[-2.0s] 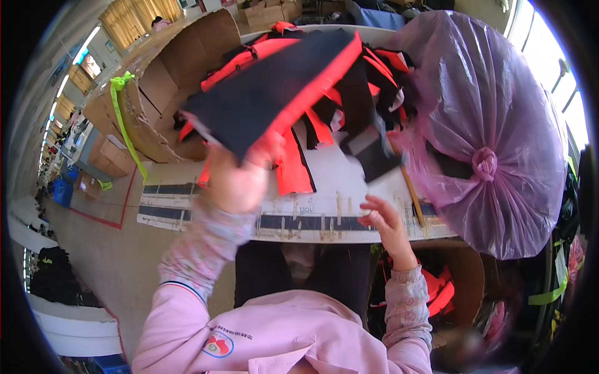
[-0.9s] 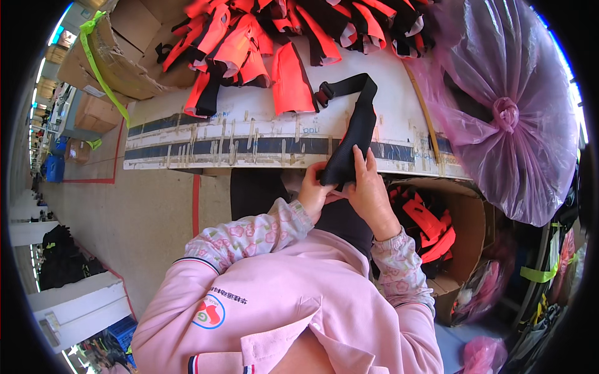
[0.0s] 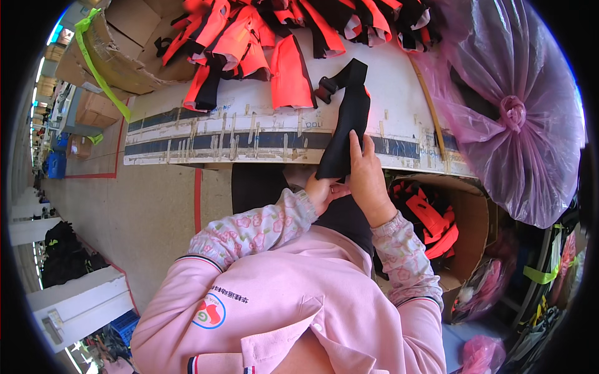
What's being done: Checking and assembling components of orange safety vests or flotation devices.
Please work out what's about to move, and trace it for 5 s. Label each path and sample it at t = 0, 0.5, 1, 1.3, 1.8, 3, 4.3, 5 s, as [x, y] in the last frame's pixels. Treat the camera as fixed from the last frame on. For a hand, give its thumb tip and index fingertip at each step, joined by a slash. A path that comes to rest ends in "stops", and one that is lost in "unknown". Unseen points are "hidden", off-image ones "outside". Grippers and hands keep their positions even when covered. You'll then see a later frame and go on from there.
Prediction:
orange and black fabric sleeve with buckle strap: [346, 131] [351, 130] [349, 122] [354, 137] [359, 136] [364, 136] [355, 134] [360, 135]
wooden stick: [429, 106] [429, 106] [429, 106] [429, 106] [426, 98] [374, 203] [360, 185] [360, 185]
left hand: [340, 171]/[344, 168] [349, 161]/[357, 159] [349, 172]/[356, 168] [355, 170]/[363, 167] [355, 168]/[367, 171] [359, 174]/[368, 180] [358, 175]/[367, 182] [354, 179]/[358, 179]
right hand: [360, 167]/[359, 135] [369, 161]/[365, 131] [325, 137]/[349, 100] [341, 138]/[357, 108] [433, 134]/[435, 128] [385, 234]/[377, 246] [368, 206]/[360, 219] [357, 188]/[349, 198]

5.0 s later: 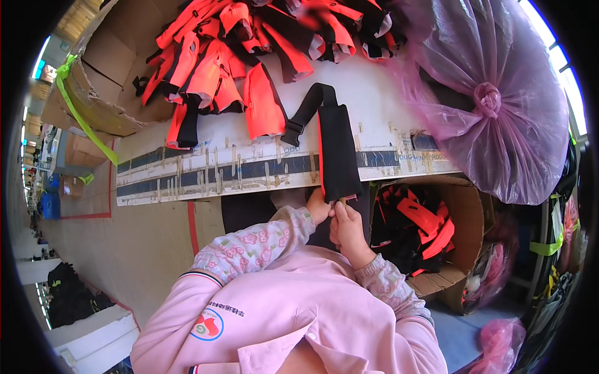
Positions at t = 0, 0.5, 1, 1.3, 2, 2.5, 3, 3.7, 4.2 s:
orange and black fabric sleeve with buckle strap: [338, 151] [304, 113] [333, 136] [352, 138] [330, 120] [335, 130] [333, 136] [329, 145] [338, 150]
wooden stick: [343, 201] [389, 205] [390, 94] stops
gray foam pad: hidden hidden hidden hidden [352, 207] [358, 225] [339, 192] hidden hidden
left hand: [338, 195]/[342, 195] [320, 151]/[330, 154] [337, 184]/[347, 182] [351, 180]/[356, 175] [330, 171]/[334, 168] [341, 169]/[345, 163] [345, 184]/[352, 177] [341, 192]/[347, 186] [337, 191]/[340, 176]
right hand: [341, 204]/[334, 215] [397, 239]/[394, 240] [429, 90]/[427, 89] [434, 80]/[434, 75] [388, 241]/[393, 237] [392, 254]/[393, 253] [354, 234]/[366, 203] [346, 198]/[348, 195] [333, 198]/[332, 199]

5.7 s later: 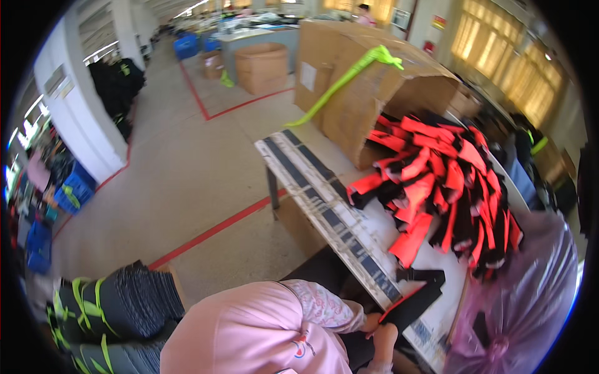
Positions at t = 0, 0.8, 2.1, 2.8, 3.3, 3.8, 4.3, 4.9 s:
orange and black fabric sleeve with buckle strap: [412, 306] [411, 301] [420, 298] [406, 303] [414, 299] [429, 319] [427, 322] outside
left hand: [381, 332]/[378, 335] [386, 328]/[384, 334] [392, 309]/[384, 318] [371, 323]/[366, 325] [375, 321]/[371, 326] [398, 314]/[392, 333] [436, 298]/[441, 300] [409, 256]/[415, 242]
right hand: [387, 332]/[384, 333] [378, 325]/[379, 332] [391, 325]/[392, 317] [398, 286]/[422, 278] [387, 311]/[409, 299] [403, 345]/[410, 341] [396, 350]/[406, 344] outside

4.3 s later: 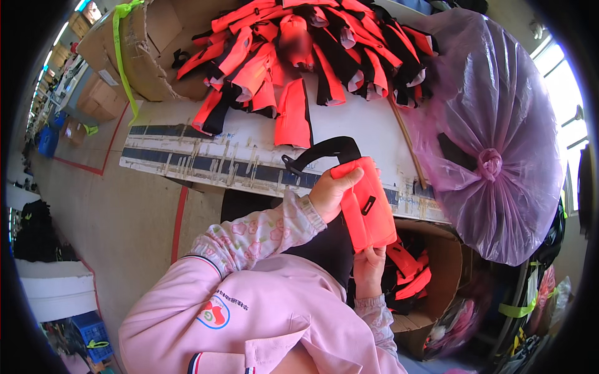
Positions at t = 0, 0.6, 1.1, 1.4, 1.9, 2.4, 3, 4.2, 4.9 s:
orange and black fabric sleeve with buckle strap: [365, 204] [461, 300] [410, 298] stops
orange and black fabric sleeve with buckle strap: [294, 115] [296, 115] [309, 131] [306, 152] [323, 163] [351, 184] [321, 174] [309, 171] [318, 175]
left hand: [358, 170]/[373, 165] [306, 139]/[303, 120] [302, 164]/[302, 143] [308, 190]/[304, 177] [294, 124]/[302, 105] [278, 152]/[287, 119] [304, 202]/[307, 200] [305, 201]/[316, 202] [314, 203]/[323, 204]
right hand: [371, 242]/[378, 228] [475, 319]/[481, 308] [381, 226]/[392, 205] [320, 194]/[330, 162] [350, 203]/[342, 174] [368, 218]/[367, 192] [328, 214]/[335, 192] [328, 208]/[320, 189] [315, 182]/[328, 156]

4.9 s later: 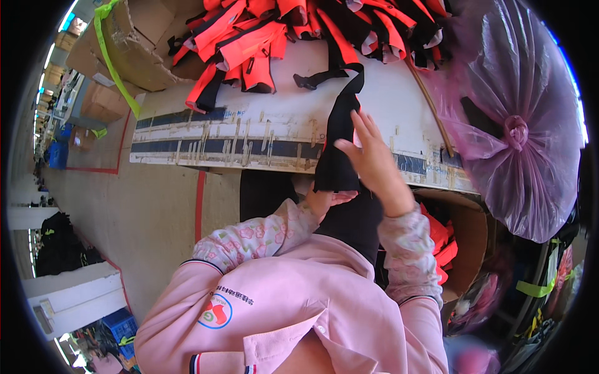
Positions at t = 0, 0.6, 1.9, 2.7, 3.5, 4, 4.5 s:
wooden stick: [431, 107] [431, 107] [409, 158] [380, 241] [367, 215] [349, 200] [367, 210]
left hand: [337, 176]/[347, 176] [341, 183]/[351, 183] [346, 178]/[359, 179] [348, 183]/[359, 189] [346, 183]/[353, 188] [352, 200]/[355, 197] [351, 198]/[357, 193]
right hand: [337, 154]/[348, 124] [324, 137]/[341, 107] [426, 204]/[422, 206] [407, 274]/[407, 283] [381, 253]/[387, 265] [349, 208]/[350, 226] [379, 240]/[384, 249]

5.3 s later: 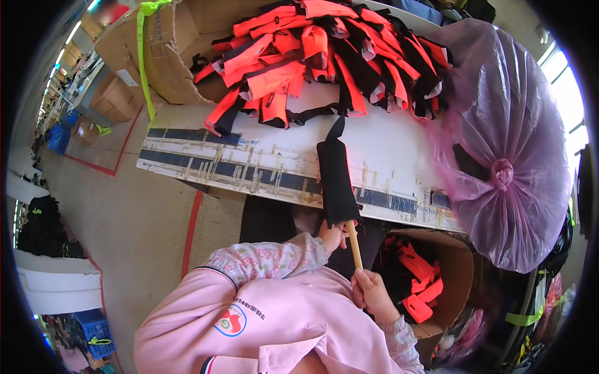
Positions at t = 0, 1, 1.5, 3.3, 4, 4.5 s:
orange and black fabric sleeve with buckle strap: [337, 181] [349, 182] [349, 185] [343, 171] [343, 169] [333, 158]
wooden stick: [354, 241] [363, 244] [361, 251] [424, 160] stops
left hand: [345, 218]/[352, 219] [348, 219]/[356, 224] [344, 222]/[353, 225] [344, 204]/[352, 208] [344, 206]/[351, 206] [340, 193]/[352, 193]
right hand: [361, 270]/[355, 286] [363, 272]/[359, 285] [368, 283]/[368, 295] [474, 174]/[476, 174] [478, 165]/[481, 160] [398, 239]/[389, 231]

